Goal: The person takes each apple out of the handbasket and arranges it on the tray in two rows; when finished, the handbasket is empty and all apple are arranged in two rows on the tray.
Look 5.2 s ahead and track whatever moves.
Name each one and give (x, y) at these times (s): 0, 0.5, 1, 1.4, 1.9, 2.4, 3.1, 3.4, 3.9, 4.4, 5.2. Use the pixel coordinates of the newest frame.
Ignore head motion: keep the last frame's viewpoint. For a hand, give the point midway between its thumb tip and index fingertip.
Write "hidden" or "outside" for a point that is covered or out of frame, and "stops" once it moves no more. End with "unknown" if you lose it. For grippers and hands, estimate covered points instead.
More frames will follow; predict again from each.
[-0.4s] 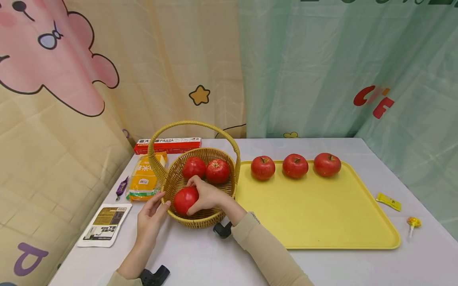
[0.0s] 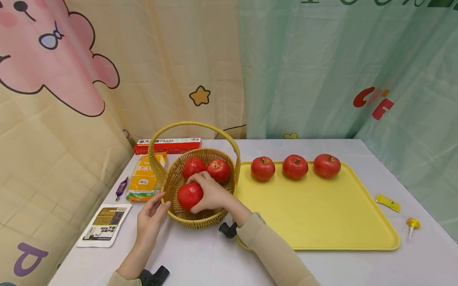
red apple: (190, 196) (227, 188) (268, 195) (269, 203) stops
right hand: (186, 198) (225, 195) (268, 202) (269, 210) (270, 211) (272, 211) (254, 173) (233, 161) (201, 161) (202, 160) (205, 160)

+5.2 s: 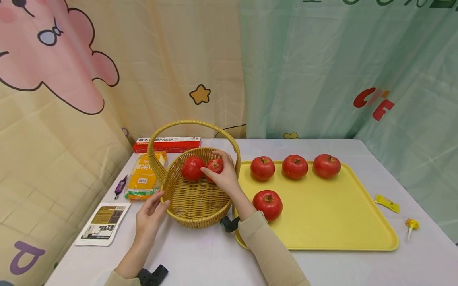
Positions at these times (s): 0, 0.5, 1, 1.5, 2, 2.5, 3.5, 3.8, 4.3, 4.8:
red apple: (216, 170) (215, 170) (210, 175) (208, 176) (205, 181) (201, 187) (202, 189) (202, 189) (201, 188) (239, 190)
right hand: (205, 159) (206, 162) (205, 165) (203, 170) (200, 175) (193, 183) (195, 192) (194, 189) (194, 189) (235, 190)

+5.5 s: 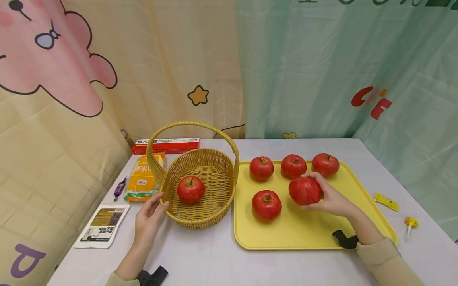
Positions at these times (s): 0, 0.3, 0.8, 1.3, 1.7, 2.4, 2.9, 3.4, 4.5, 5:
red apple: (306, 191) (305, 195) (304, 199) (306, 202) stops
right hand: (302, 192) (301, 196) (300, 197) (304, 202) (305, 199) (270, 162) (220, 159) (198, 162) (188, 177) (186, 182)

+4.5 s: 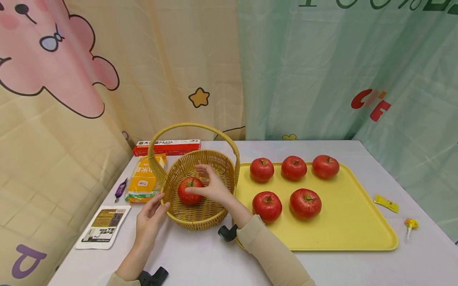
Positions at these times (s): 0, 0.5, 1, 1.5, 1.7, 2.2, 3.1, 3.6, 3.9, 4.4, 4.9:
red apple: (191, 191) (191, 191) (191, 191) (191, 190) (191, 190) (189, 195) (191, 201) (209, 198) (246, 190) (321, 183) (346, 200)
right hand: (189, 178) (187, 183) (185, 186) (184, 188) (184, 189) (184, 193) (185, 201) (204, 196) (243, 188) (322, 180) (346, 196)

